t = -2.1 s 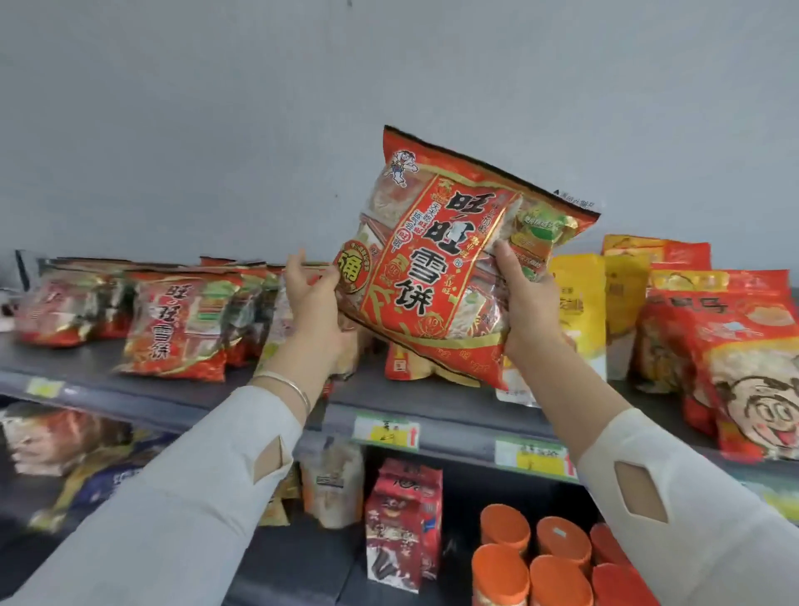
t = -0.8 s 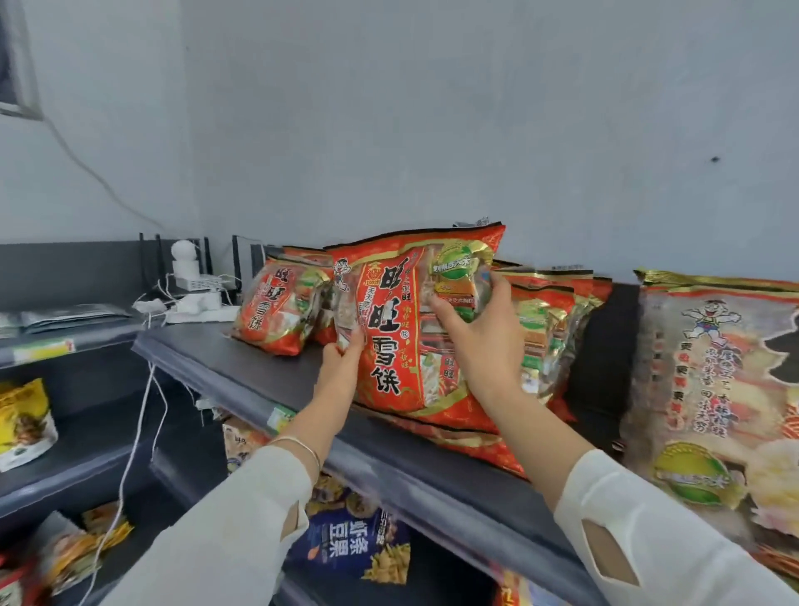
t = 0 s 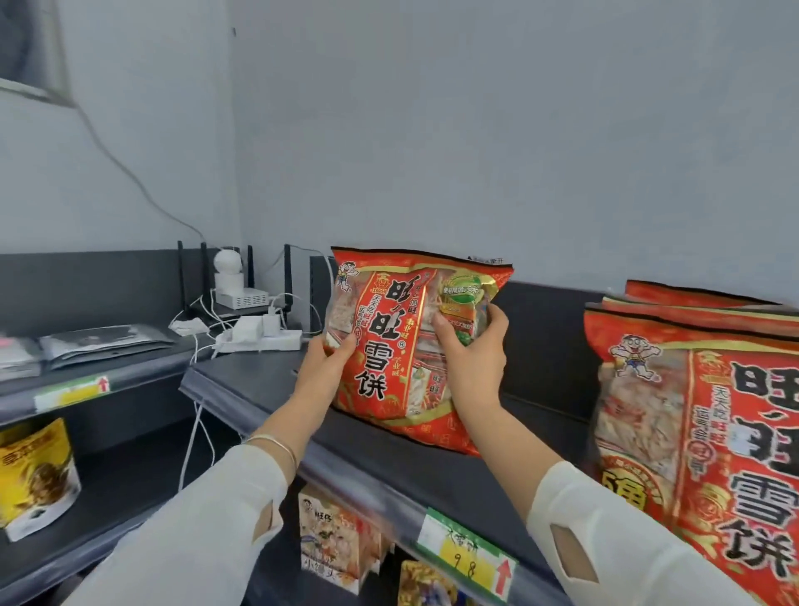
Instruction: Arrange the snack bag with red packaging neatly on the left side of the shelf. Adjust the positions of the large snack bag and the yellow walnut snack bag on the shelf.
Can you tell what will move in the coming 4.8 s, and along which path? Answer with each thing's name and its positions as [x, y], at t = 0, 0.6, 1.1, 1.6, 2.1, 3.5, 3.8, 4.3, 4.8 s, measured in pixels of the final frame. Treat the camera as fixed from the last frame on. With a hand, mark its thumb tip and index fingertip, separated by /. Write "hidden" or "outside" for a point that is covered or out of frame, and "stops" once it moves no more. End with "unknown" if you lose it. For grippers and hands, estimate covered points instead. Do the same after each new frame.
red rice cracker bag: [409, 346] [347, 350] [338, 352] [348, 355] stops
left hand: [355, 329]/[342, 333] [323, 294]/[307, 293] [314, 289]/[316, 294] [391, 319]/[405, 314] [651, 401]/[667, 388] unknown
right hand: [432, 310]/[482, 299] [390, 288]/[443, 273] [372, 299]/[433, 308] [419, 333]/[439, 322] [764, 471]/[780, 436] unknown

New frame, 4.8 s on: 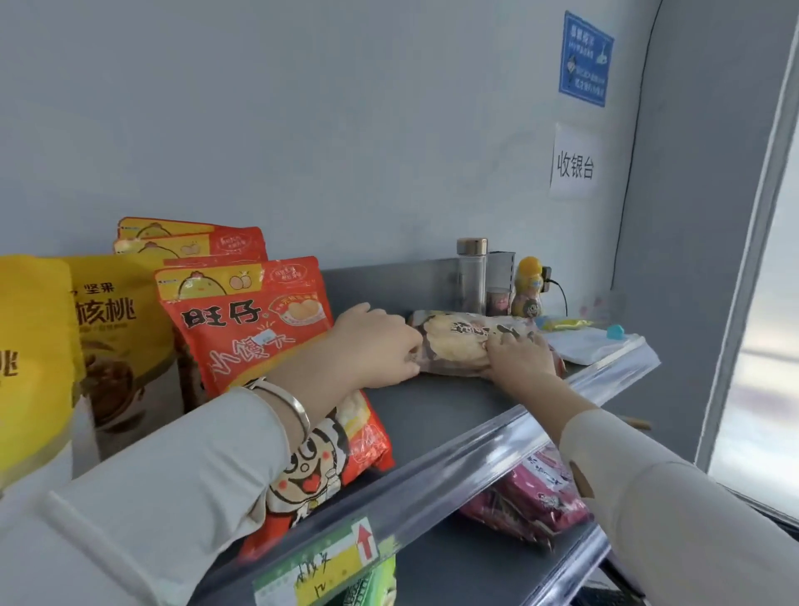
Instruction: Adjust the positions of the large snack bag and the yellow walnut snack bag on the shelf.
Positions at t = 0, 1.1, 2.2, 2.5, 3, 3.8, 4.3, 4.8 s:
large pale rice cracker bag: [462, 342] [438, 276] hidden hidden hidden hidden hidden hidden
left hand: [425, 356]/[415, 349] [461, 279]/[436, 263] unknown
right hand: [489, 362]/[495, 335] [529, 279]/[535, 269] unknown

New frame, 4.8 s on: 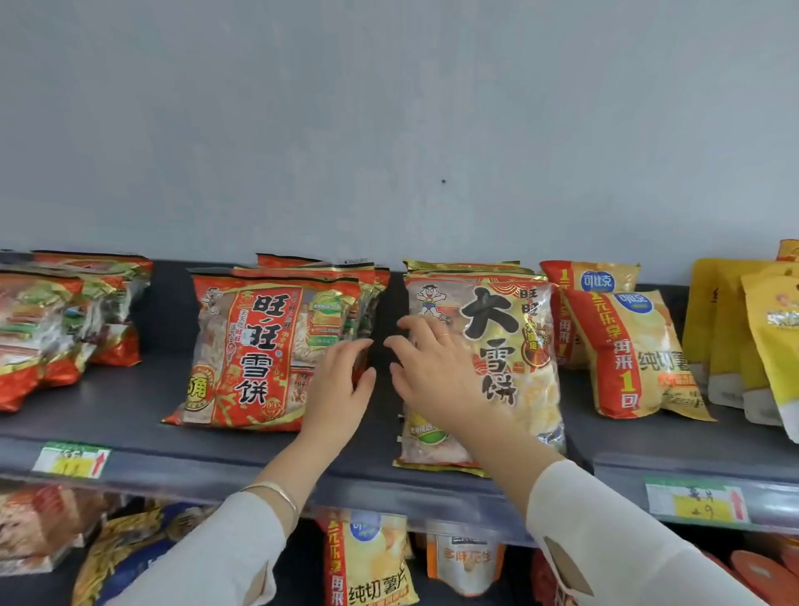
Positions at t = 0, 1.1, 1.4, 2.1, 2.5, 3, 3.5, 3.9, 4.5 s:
red rice cracker bag: [22, 335] [22, 335] [22, 335] [22, 335] outside outside outside outside [20, 342]
red rice cracker bag: [77, 325] [77, 325] [77, 325] [77, 325] [77, 325] [77, 325] [50, 273] [60, 285] [131, 311]
red rice cracker bag: [115, 306] [115, 306] [115, 306] [115, 306] [115, 306] [115, 306] [86, 264] [100, 276] [180, 300]
red rice cracker bag: [265, 352] [256, 362] [274, 366] [301, 359] stops
left hand: [370, 365]/[370, 338] [229, 293]/[220, 291] [248, 298]/[262, 304] [131, 299]/[142, 292] [14, 279]/[19, 261] [25, 281]/[27, 259] [64, 264]/[76, 262] [89, 279]/[87, 285] [127, 257]/[129, 269]
right hand: [397, 364]/[396, 350] [324, 300]/[359, 274] [314, 301]/[350, 282] [172, 299]/[184, 283] [49, 279]/[70, 263] [68, 265]/[78, 281] [105, 260]/[124, 257] [123, 259]/[118, 260] [190, 257]/[192, 258]

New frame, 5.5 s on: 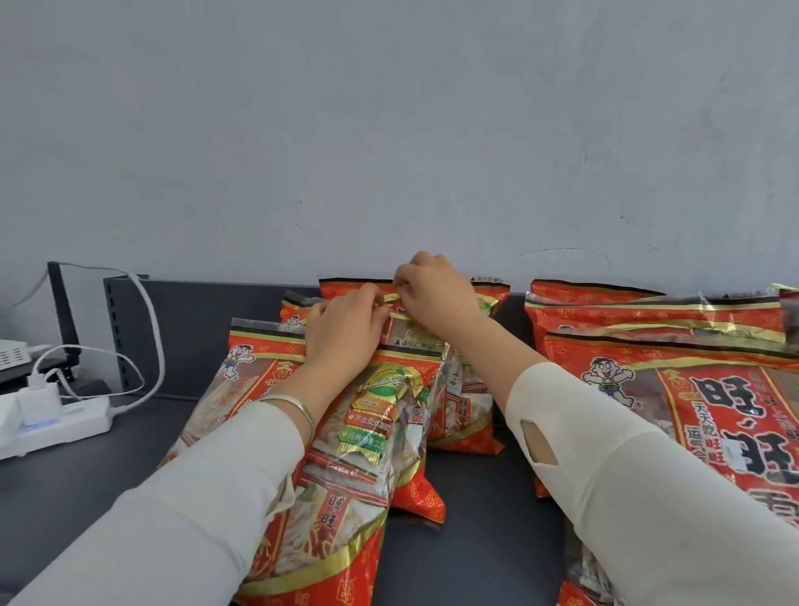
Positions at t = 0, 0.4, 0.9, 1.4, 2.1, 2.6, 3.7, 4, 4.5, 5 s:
red rice cracker bag: [312, 462] [291, 468] [390, 471] [398, 462] [380, 460] [382, 455] [371, 453] stops
red rice cracker bag: [393, 375] [393, 400] [393, 319] [401, 316] [409, 319] stops
red rice cracker bag: [443, 356] [403, 289] stops
red rice cracker bag: [693, 456] [693, 456] [693, 456] [693, 456] [693, 456] [693, 456] [697, 471] [667, 459] [687, 466] [686, 477]
left hand: [385, 299]/[380, 294] [361, 350]/[360, 341] [432, 322]/[433, 328] [440, 305]/[430, 309] [383, 371]/[375, 336] [379, 447]/[331, 382] [709, 552]/[627, 426] [722, 547]/[575, 429] [699, 521]/[603, 439] [635, 369]/[548, 344]
right hand: [404, 278]/[398, 277] [372, 329]/[382, 331] [436, 309]/[424, 297] [446, 291]/[441, 293] [432, 374]/[442, 343] [403, 495]/[462, 415] [774, 492]/outside outside outside [783, 390]/[753, 352]

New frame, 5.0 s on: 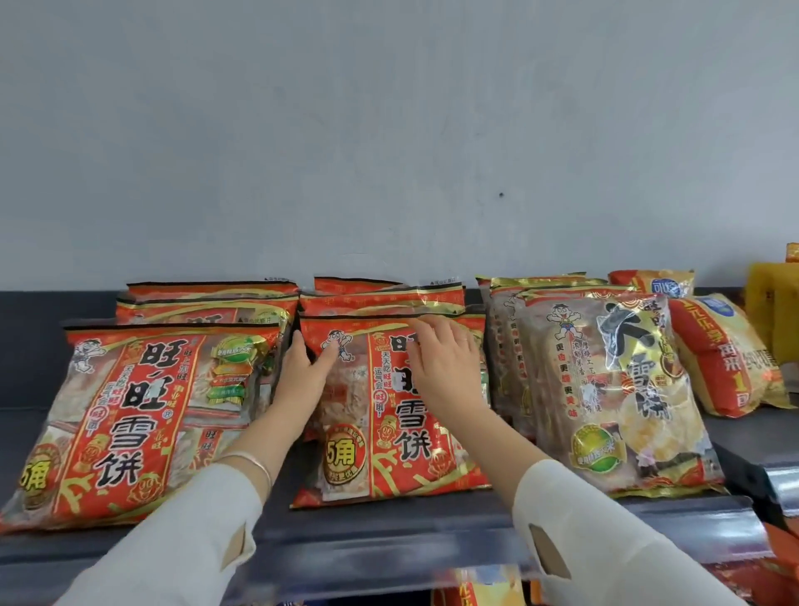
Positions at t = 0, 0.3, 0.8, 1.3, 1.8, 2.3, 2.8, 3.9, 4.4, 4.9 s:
red rice cracker bag: [393, 406] [403, 417] [413, 423] [404, 422] [394, 409] [394, 409] [394, 409] [394, 409] [394, 409] hidden
large pale rice cracker bag: [621, 394] [621, 394] [621, 394] [621, 394] [621, 394] [590, 389] [596, 390] [592, 384] stops
yellow and red potato chip bag: [724, 354] [724, 354] [724, 354] [724, 354] [724, 354] [724, 354] [724, 354] [724, 354] [706, 338] [680, 331]
left hand: [339, 333]/[303, 323] [336, 292]/[313, 304] [348, 309]/[315, 299] [375, 301]/[371, 288] [538, 342]/[531, 320] [504, 428]/[520, 368] [623, 394]/[541, 364] [761, 378]/[737, 333] [715, 363]/[664, 313] [698, 359]/[655, 312]
right hand: [410, 337]/[410, 316] [390, 294]/[384, 275] [399, 295]/[396, 284] [398, 285]/[398, 276] [556, 297]/[551, 286] [628, 376]/[662, 342] [643, 366]/[668, 350] [750, 350]/[747, 329] [725, 337]/[754, 325] [702, 347]/[726, 321]

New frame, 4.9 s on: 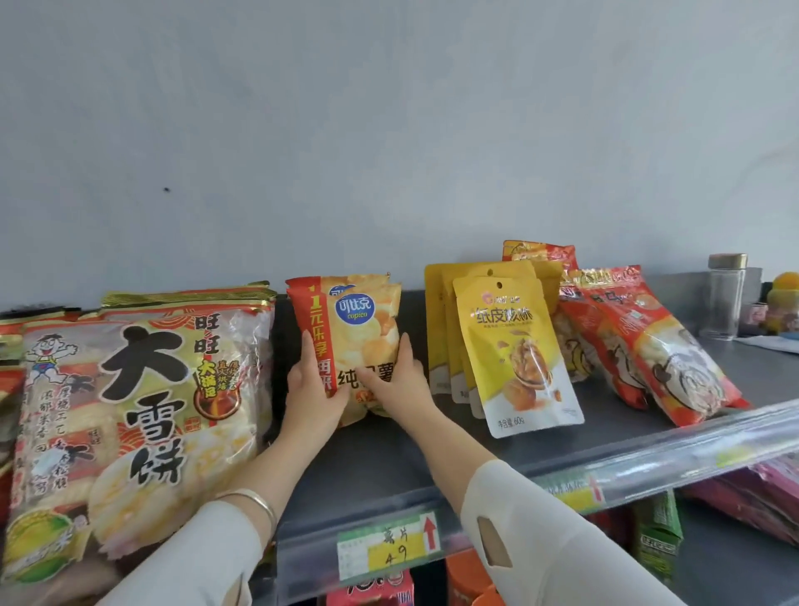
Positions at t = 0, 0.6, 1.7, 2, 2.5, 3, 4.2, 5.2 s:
bunch of yellow walnut pouches: [512, 350] [508, 345] [476, 343] [475, 345] [487, 348] [496, 348] stops
yellow walnut pouch: [547, 285] [547, 285] [547, 285] [547, 285] [539, 314] [526, 317] [572, 286] hidden
left hand: [349, 380]/[302, 327] [482, 374]/[438, 325] [505, 392]/[425, 331] [505, 387]/[423, 333] [505, 382]/[428, 331] [531, 365]/[425, 325] [474, 313]/[430, 318] [440, 302]/[409, 309]
right hand: [353, 366]/[404, 330] [502, 358]/[510, 325] [505, 358]/[513, 346] [522, 351]/[515, 343] [532, 321]/[555, 301] [538, 324]/[526, 323] [552, 318]/[550, 288] [525, 327]/[557, 294]

